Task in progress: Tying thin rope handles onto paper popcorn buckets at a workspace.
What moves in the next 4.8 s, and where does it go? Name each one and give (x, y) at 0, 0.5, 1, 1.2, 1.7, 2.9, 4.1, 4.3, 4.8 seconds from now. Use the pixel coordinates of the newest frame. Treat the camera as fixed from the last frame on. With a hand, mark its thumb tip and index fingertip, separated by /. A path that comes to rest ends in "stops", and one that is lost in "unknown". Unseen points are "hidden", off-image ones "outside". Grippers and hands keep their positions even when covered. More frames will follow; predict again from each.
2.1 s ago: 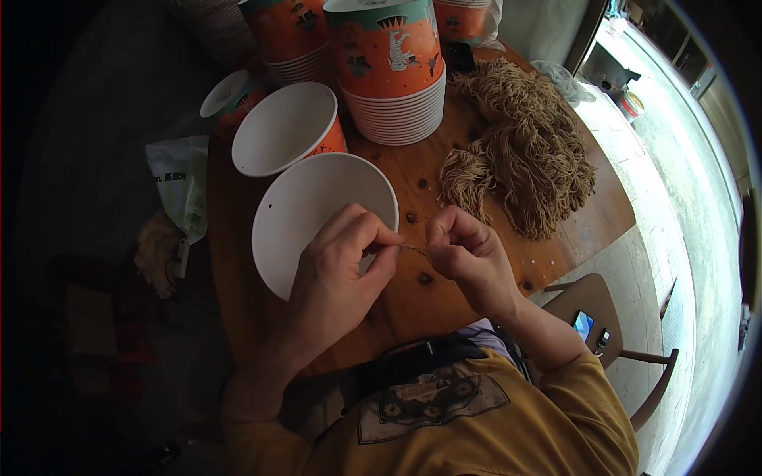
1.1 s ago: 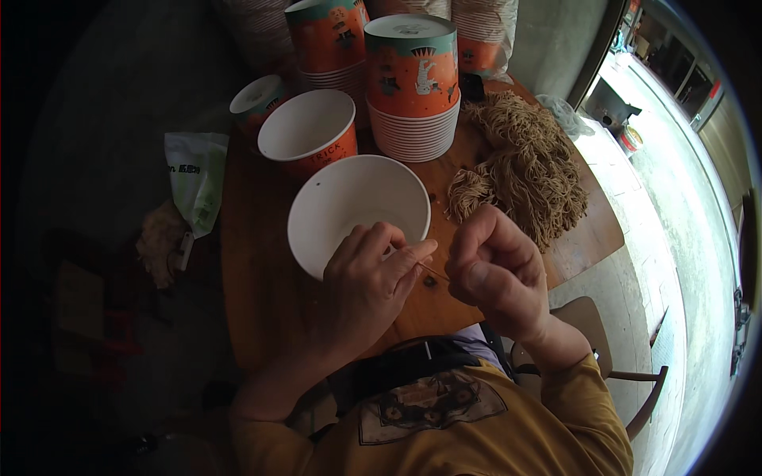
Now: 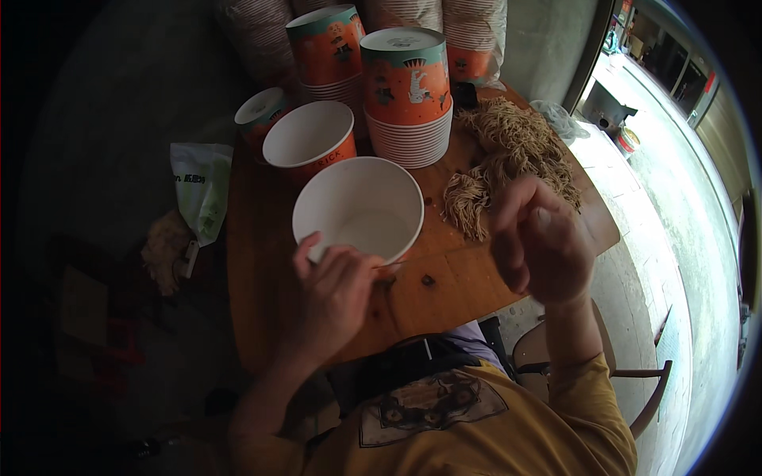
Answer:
orange paper popcorn bucket: (358, 217) (351, 221) (351, 220) (349, 220) (349, 220) (329, 223) (327, 227) stops
thin tan rope piece: (435, 255) (376, 196) (375, 215) (377, 215) (383, 225) (379, 197) (371, 187) (370, 193) (378, 203)
left hand: (368, 272)/(377, 259) (306, 241)/(313, 213) (432, 278)/(428, 271) (425, 273)/(421, 261) (438, 281)/(445, 294) (333, 241)/(342, 212) (319, 265)/(346, 214) (323, 269)/(349, 214) (359, 238)/(367, 232)
right hand: (538, 213)/(503, 218) (542, 181)/(488, 156) (493, 200)/(433, 176) (485, 209)/(426, 199) (471, 226)/(439, 216) (393, 242)/(401, 235) (369, 231)/(379, 223) (369, 234)/(379, 225) (379, 241)/(387, 232)

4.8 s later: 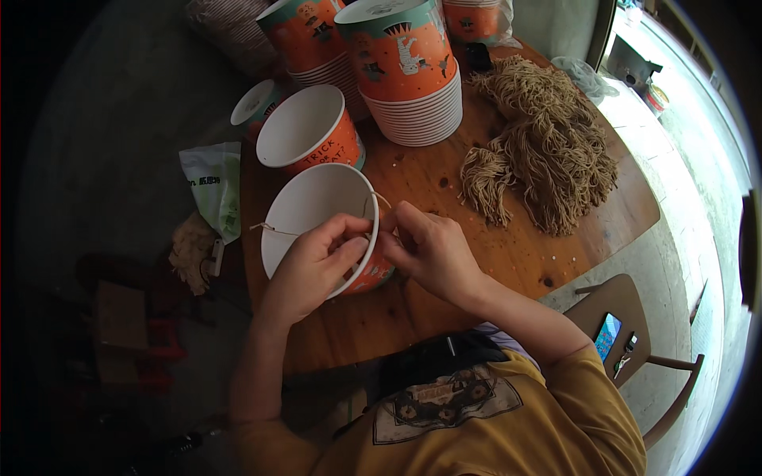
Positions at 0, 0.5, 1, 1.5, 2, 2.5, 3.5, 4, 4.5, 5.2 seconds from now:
thin tan rope piece: (380, 198) (384, 211) (380, 221) (384, 217) (398, 217) (396, 216) (392, 218) (396, 221) (397, 221) (395, 238)
left hand: (361, 239)/(371, 230) (362, 230)/(356, 227) (369, 204)/(373, 207) (383, 217)/(393, 206) (398, 216)/(405, 223) (394, 218)/(403, 218) (389, 218)/(393, 212) (388, 229)/(391, 215) (394, 239)/(392, 219) (388, 242)/(384, 223)
right hand: (384, 239)/(392, 229) (399, 244)/(407, 231) (406, 234)/(404, 226) (367, 207)/(351, 212) (404, 180)/(398, 163) (416, 226)/(423, 220) (397, 246)/(407, 238) (413, 221)/(391, 210) (412, 228)/(412, 221) (405, 245)/(408, 229)

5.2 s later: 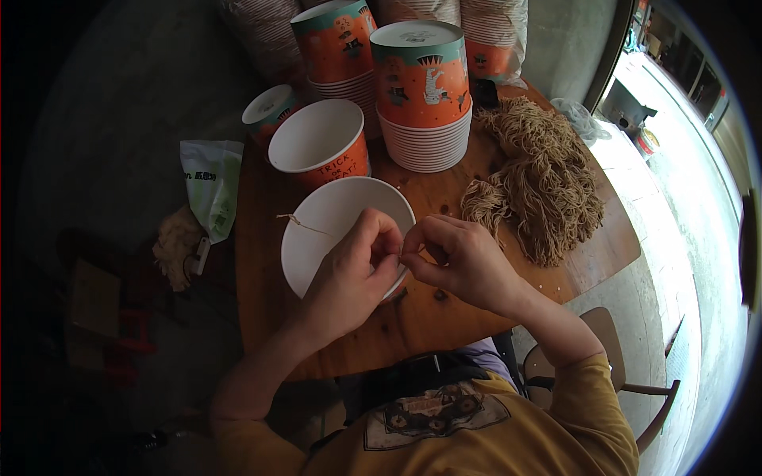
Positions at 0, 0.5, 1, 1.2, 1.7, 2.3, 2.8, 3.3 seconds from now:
left hand: (394, 258)/(393, 240) (391, 262)/(390, 249) (394, 260)/(393, 250) (402, 258)/(399, 242) (408, 256)/(402, 232) stops
right hand: (410, 263)/(415, 248) (412, 263)/(416, 249) (414, 262)/(418, 251) (421, 262)/(426, 251) (429, 266)/(433, 255) (424, 264)/(428, 257) (429, 251)/(424, 255) (428, 244)/(424, 252)

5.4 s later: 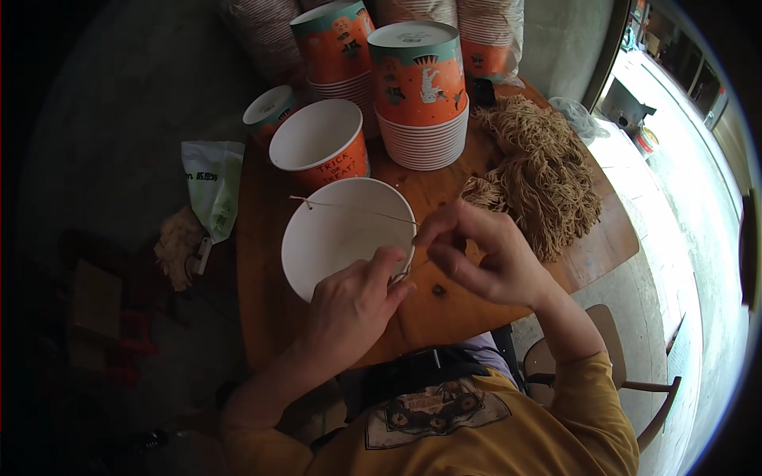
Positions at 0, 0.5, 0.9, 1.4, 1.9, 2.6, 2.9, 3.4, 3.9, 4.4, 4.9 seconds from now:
orange paper popcorn bucket: (349, 243) (355, 253) (317, 290) (203, 102) (247, 85) (249, 169) (267, 168) (300, 149) stops
orange paper popcorn bucket: (320, 144) (320, 144) (320, 144) (320, 144) (320, 144) (320, 144) (343, 153) (361, 213) stops
orange paper bucket with rope handle: (272, 115) (272, 115) (272, 115) (272, 115) (272, 115) (269, 208) (284, 209) hidden hidden hidden hidden
thin tan rope piece: (381, 214) (374, 236) (361, 204) hidden hidden hidden hidden hidden hidden hidden hidden
left hand: (406, 293)/(396, 261) (403, 307)/(406, 277) (280, 258)/(265, 231) (162, 107)/(175, 104) (213, 98)/(215, 93) (213, 171)/(217, 158) (243, 165)/(233, 151) (239, 170)/(227, 151) (387, 325)/(394, 303) (368, 292)/(377, 266) (402, 299)/(409, 269)
right hand: (440, 251)/(430, 236) (430, 297)/(411, 302) (392, 257)/(376, 192) (239, 70)/(249, 46) (257, 51)/(271, 42) (255, 135)/(269, 120) (345, 199)/(349, 187) (425, 244)/(414, 228) (523, 243)/(515, 231) (521, 240)/(515, 226) (503, 247)/(506, 236)

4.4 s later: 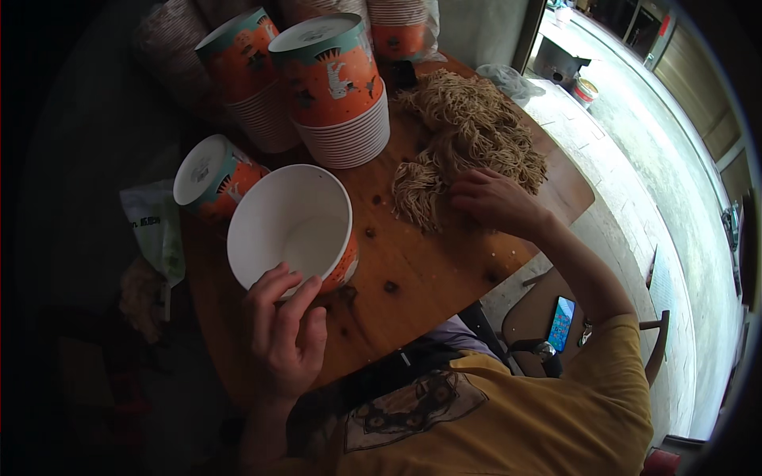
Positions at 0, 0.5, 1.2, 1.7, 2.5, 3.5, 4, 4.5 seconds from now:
orange paper popcorn bucket: (293, 232) (293, 232) (293, 232) (293, 232) (279, 245) (275, 258) (293, 262) (299, 268)
thin tan rope piece: (458, 196) (447, 205) (369, 301) (424, 247) (410, 213) (403, 228) (357, 259) (342, 241)
left hand: (315, 308)/(315, 281) (350, 308)/(347, 278) (356, 308)/(356, 299) (362, 310)/(354, 302) (310, 267)/(300, 224) (300, 302)/(303, 255) (343, 263)/(341, 261) (317, 214)/(324, 221)
right hand: (468, 216)/(459, 203) (449, 228)/(449, 216) (387, 290)/(384, 281) (380, 304)/(377, 294) (363, 236)/(366, 233) (326, 269)/(329, 260) (365, 262)/(372, 251) (379, 261)/(375, 246)

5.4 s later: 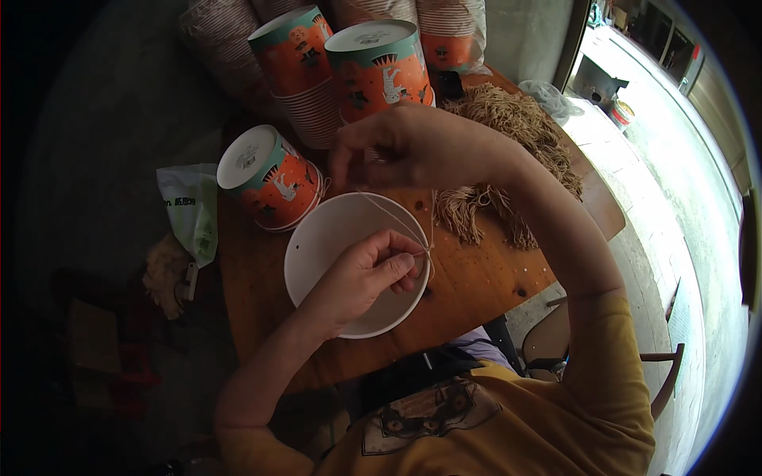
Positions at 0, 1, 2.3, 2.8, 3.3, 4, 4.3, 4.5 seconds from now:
thin tan rope piece: (411, 228) (429, 254) (422, 256) (429, 257) (422, 257) stops
left hand: (413, 256)/(421, 255) (421, 243)/(431, 244) (413, 256)/(409, 243) (420, 269)/(417, 249) (410, 264)/(417, 242) (409, 265)/(406, 253) (413, 262)/(409, 250) (412, 262)/(412, 237)
right hand: (361, 183)/(345, 183) (433, 270)/(445, 256) (433, 271)/(434, 254) (440, 260)/(442, 253) (430, 270)/(437, 256) (426, 270)/(434, 260) (427, 269)/(431, 260) (427, 262)/(432, 257)

